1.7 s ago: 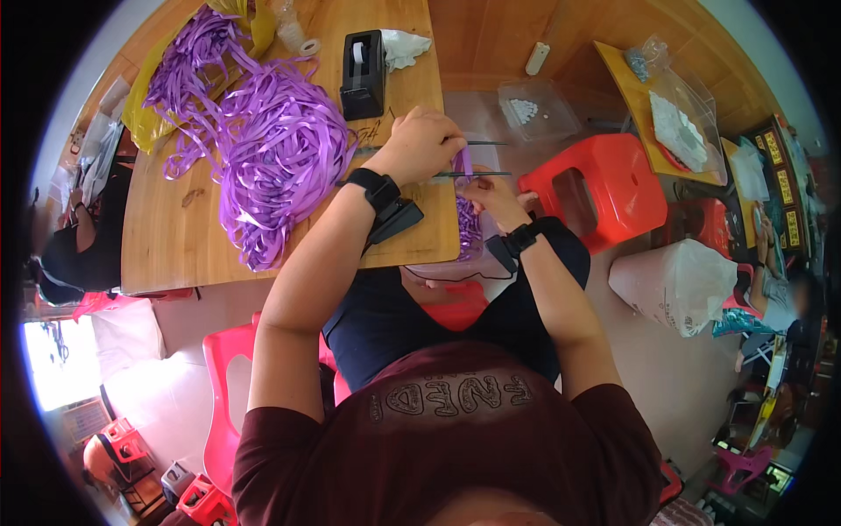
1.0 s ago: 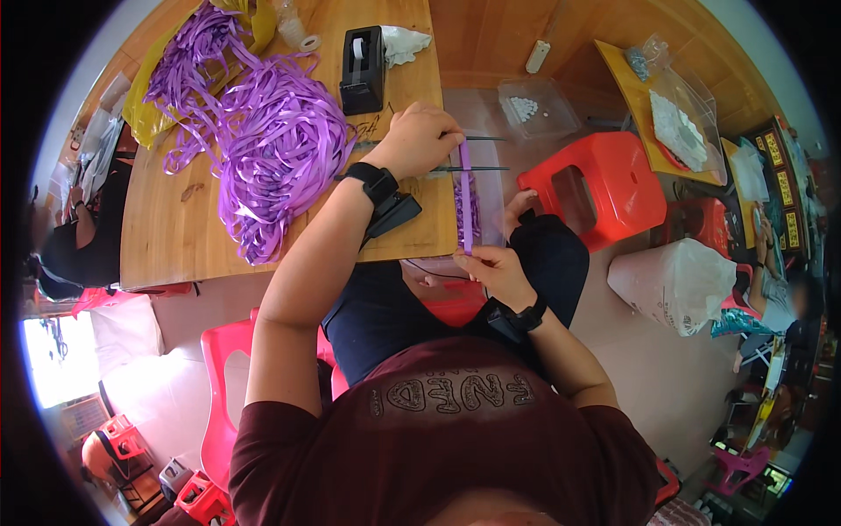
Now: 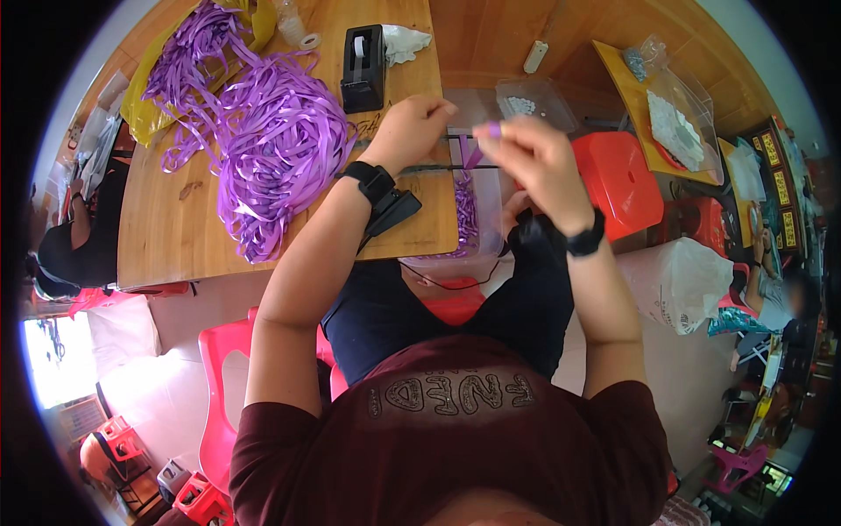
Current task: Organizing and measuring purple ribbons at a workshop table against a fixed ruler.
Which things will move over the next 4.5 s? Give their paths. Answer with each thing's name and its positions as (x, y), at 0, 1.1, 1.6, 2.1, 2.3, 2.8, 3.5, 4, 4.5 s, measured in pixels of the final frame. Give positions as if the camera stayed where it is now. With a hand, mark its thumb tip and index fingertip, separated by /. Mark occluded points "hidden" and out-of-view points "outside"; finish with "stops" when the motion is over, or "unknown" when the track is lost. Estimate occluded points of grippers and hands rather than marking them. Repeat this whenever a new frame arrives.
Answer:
piece of clear tape: hidden hidden hidden hidden hidden hidden hidden (365, 88) (442, 119)
left hand: (452, 114)/(452, 116) (456, 137)/(455, 134) (454, 135)/(454, 132) (455, 128)/(452, 125) (458, 144)/(450, 156) (469, 163)/(464, 183) (470, 171)/(471, 191) stops
right hand: (488, 148)/(480, 137) (481, 141)/(473, 137) (462, 169)/(452, 162) (461, 174)/(456, 177) (461, 176)/(458, 183) (469, 175)/(467, 183) (358, 62)/(371, 69) (366, 94)/(371, 103) (444, 116)/(454, 126)

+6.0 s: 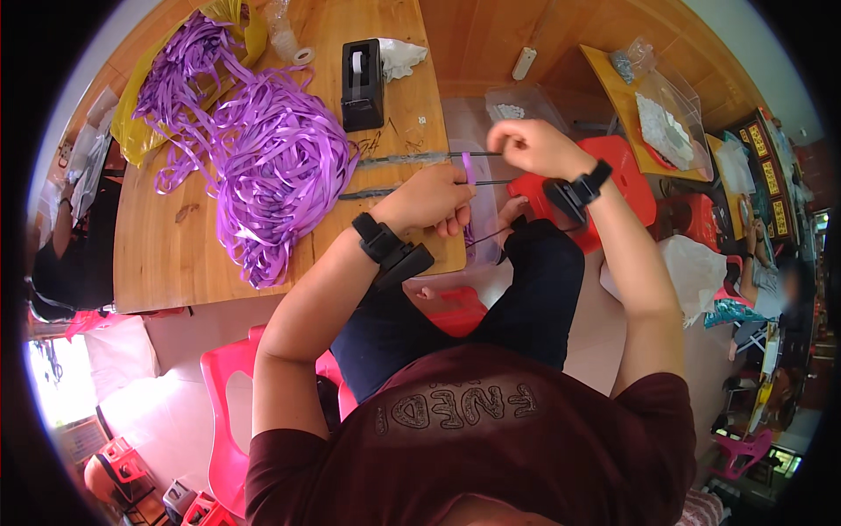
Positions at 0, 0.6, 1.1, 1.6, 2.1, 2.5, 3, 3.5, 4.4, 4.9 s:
purple ribbon: (469, 168) (464, 171) (463, 172) (466, 172) (466, 170) (473, 173) (498, 177) hidden hidden hidden
purple ribbon: hidden hidden hidden hidden hidden hidden (250, 159) (247, 122) (487, 271) (518, 265)
left hand: (471, 192)/(465, 205) (469, 193)/(468, 204) (466, 195)/(471, 199) (469, 193)/(472, 199) (469, 193)/(468, 202) (459, 194)/(467, 188) (261, 161)/(254, 151) (235, 128)/(236, 118) (330, 233)/(330, 213) (245, 200)/(241, 190)
right hand: (507, 157)/(495, 156) (468, 172)/(450, 174) (481, 152)/(451, 166) (471, 158)/(465, 180) (466, 165)/(444, 174) (477, 163)/(463, 166) (506, 166)/(494, 165) (534, 170)/(530, 163) (540, 226)/(514, 228) (598, 237)/(554, 230)

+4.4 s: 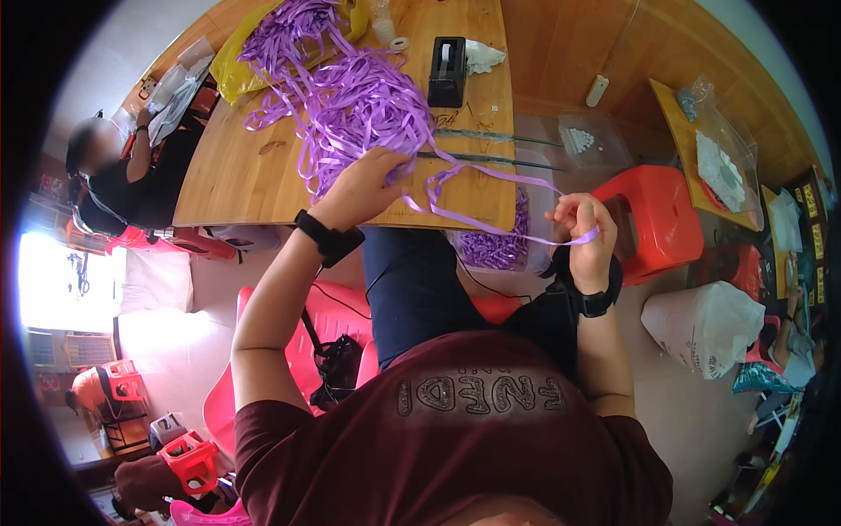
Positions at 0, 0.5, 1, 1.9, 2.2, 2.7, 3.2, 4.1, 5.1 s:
purple ribbon: (532, 238) (560, 232) (541, 249) (513, 201) (558, 198) (562, 157) (527, 153) (514, 212) (519, 220)
left hand: (401, 180)/(406, 164) (334, 139)/(333, 131) (481, 198)/(481, 186) (508, 188)/(503, 184) (540, 217)/(537, 209) (536, 212)/(537, 205) (518, 157)/(531, 140) (508, 260)/(503, 254) (519, 269)/(513, 275)
right hand: (584, 202)/(562, 204) (634, 218)/(595, 206) (597, 212)/(572, 211) (521, 197)/(514, 185) (563, 186)/(556, 173) (562, 141)/(552, 131) (523, 162)/(514, 156) (501, 283)/(496, 290) (508, 294)/(506, 305)

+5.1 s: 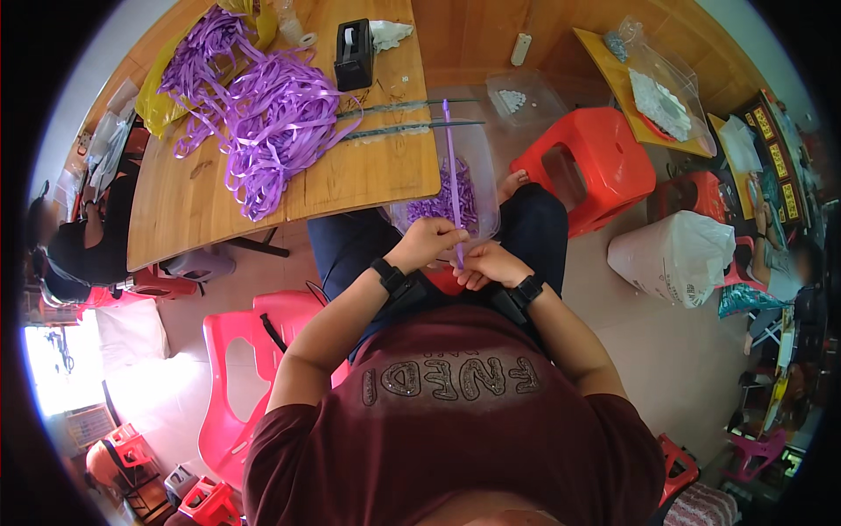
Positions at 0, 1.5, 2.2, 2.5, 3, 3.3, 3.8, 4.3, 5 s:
purple ribbon: (453, 184) (460, 189) (465, 86) (442, 92) (449, 122) (450, 125) (452, 135) stops
left hand: (462, 232)/(459, 240) (476, 282)/(469, 279) (450, 140)/(454, 107) (426, 62)/(422, 48) (444, 103)/(440, 104) stops
right hand: (458, 260)/(459, 271) (445, 132)/(439, 136) (460, 86)/(446, 75) (438, 66)/(439, 67) (448, 119)/(449, 128) (457, 133)/(447, 139) (450, 174)/(457, 180) (457, 171)/(456, 168) (448, 174)/(454, 173)

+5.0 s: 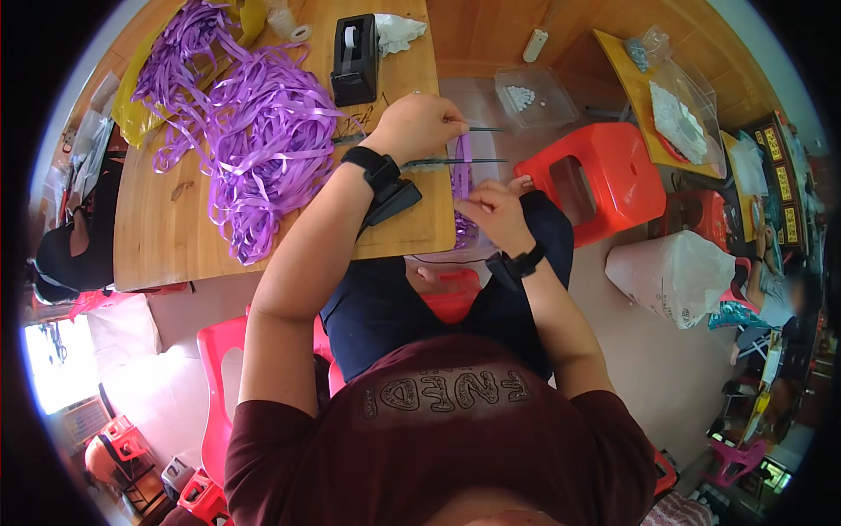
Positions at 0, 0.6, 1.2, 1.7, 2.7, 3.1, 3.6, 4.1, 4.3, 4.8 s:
purple ribbon: (464, 164) (467, 189) (472, 121) (466, 133) (467, 146) (465, 143) hidden hidden hidden (466, 143)
piece of clear tape: hidden hidden hidden hidden hidden hidden hidden (346, 40) (352, 74) (418, 100)
left hand: (462, 128)/(455, 128) (461, 123)/(452, 121) (447, 98)/(444, 99) (457, 112)/(454, 110) (460, 122)/(446, 135) (469, 148)/(463, 171) (470, 162)/(468, 181) (471, 166)/(471, 184) (478, 158)/(476, 179) (473, 172)/(466, 186)
right hand: (458, 206)/(465, 203) (467, 263)/(462, 251) (477, 101)/(473, 77) (460, 110)/(457, 99) (464, 167)/(453, 175) (468, 169)/(458, 182) (379, 52)/(382, 62) (351, 43)/(360, 48) (358, 82)/(366, 89) (424, 101)/(438, 110)

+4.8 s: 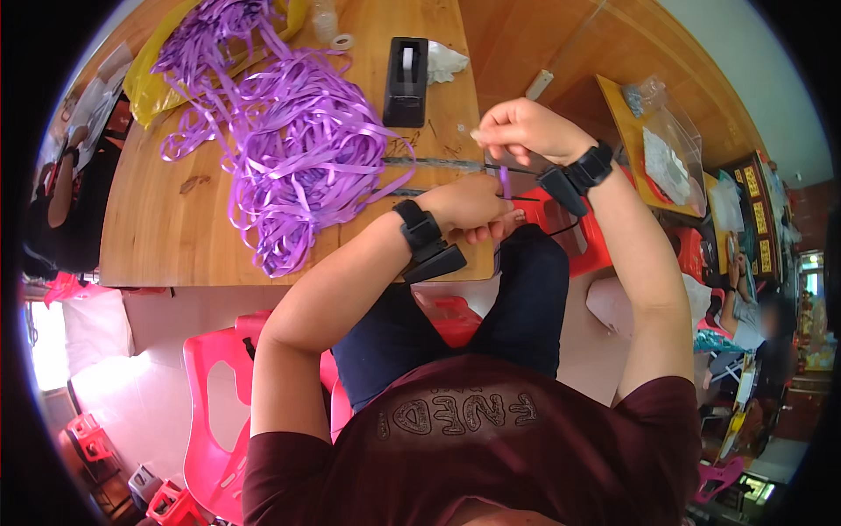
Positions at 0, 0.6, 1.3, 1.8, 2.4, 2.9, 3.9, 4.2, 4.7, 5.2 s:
purple ribbon: (505, 181) (505, 186) (506, 188) (501, 182) (502, 184) (503, 184) (503, 183) (501, 183) (520, 190) hidden
purple ribbon: hidden hidden hidden hidden hidden hidden hidden hidden (388, 133) (388, 156)
piece of clear tape: (472, 135) (502, 178) hidden hidden hidden hidden hidden hidden hidden hidden
left hand: (509, 209)/(500, 221) (506, 207)/(496, 219) (507, 205)/(499, 218) (503, 208)/(492, 219) (506, 209)/(500, 217) (504, 209)/(499, 216) (508, 208)/(503, 215) (505, 206)/(499, 213) (420, 168)/(414, 154) (448, 180)/(447, 182)
right hand: (479, 138)/(487, 148) (507, 181)/(516, 179) (522, 187)/(498, 185) (524, 184)/(513, 190) (505, 181)/(485, 182) (520, 177)/(501, 186) (502, 188)/(487, 190) (503, 173)/(488, 180) (517, 194)/(511, 192) (526, 209)/(528, 188)

